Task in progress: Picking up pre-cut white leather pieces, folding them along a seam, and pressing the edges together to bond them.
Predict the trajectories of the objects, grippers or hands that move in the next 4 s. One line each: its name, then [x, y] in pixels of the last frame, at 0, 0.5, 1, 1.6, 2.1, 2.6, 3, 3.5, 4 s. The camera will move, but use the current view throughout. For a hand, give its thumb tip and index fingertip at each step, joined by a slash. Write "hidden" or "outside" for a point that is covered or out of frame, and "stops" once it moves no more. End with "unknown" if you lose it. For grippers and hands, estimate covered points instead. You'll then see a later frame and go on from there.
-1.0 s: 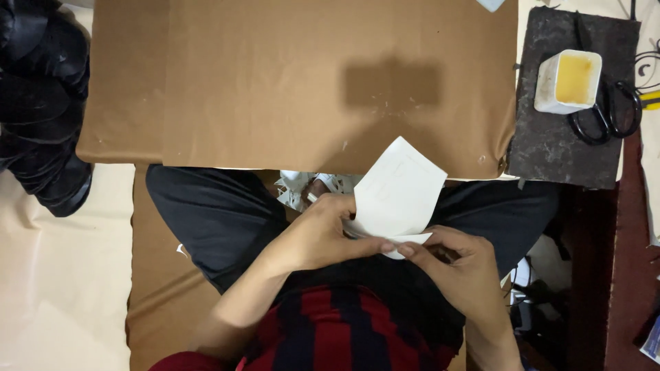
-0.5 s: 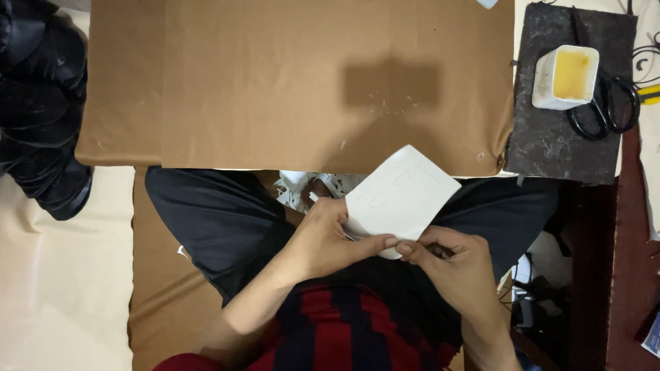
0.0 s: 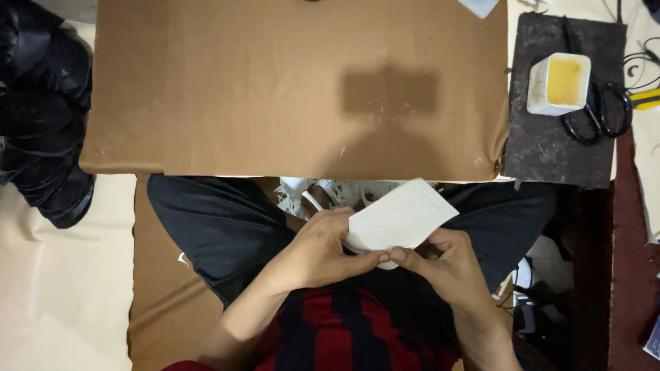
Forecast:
white pre-cut leather piece: [392, 226] [391, 207] [404, 193] [385, 180] [381, 182] [374, 185] [375, 186] [365, 179] [381, 183]
left hand: [381, 258]/[371, 240] [378, 250]/[371, 230] [386, 237]/[370, 236] [367, 180]/[349, 212] [377, 192]/[359, 203] [373, 177]/[363, 194] [366, 171]/[355, 191] [350, 153]/[343, 171] [367, 173]/[362, 192]
right hand: [397, 257]/[397, 245] [407, 235]/[419, 206] [416, 190]/[446, 149] [392, 184]/[397, 172] [384, 188]/[396, 164] [387, 204]/[392, 176] [391, 203]/[401, 181] [392, 199]/[393, 186] [380, 200]/[385, 200]

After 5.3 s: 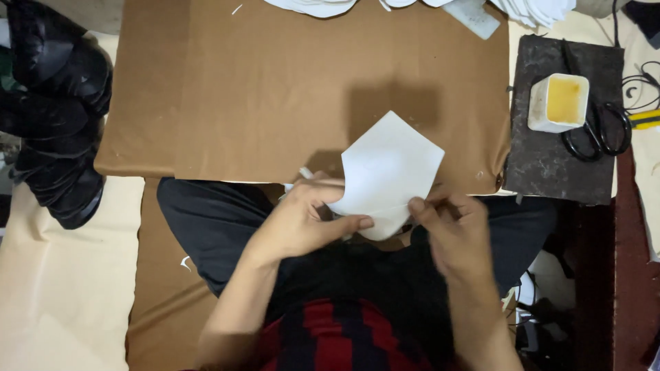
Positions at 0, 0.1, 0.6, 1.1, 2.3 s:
white pre-cut leather piece: [386, 187] [385, 189] [392, 200] [372, 197] [390, 165]
left hand: [370, 223]/[362, 219] [367, 226]/[345, 221] [376, 218]/[354, 221] [381, 192]/[371, 194] [343, 156]/[360, 143]
right hand: [409, 201]/[420, 204] [407, 204]/[418, 211] [403, 174]/[408, 178] [376, 210]/[382, 206] [436, 167]/[428, 152]

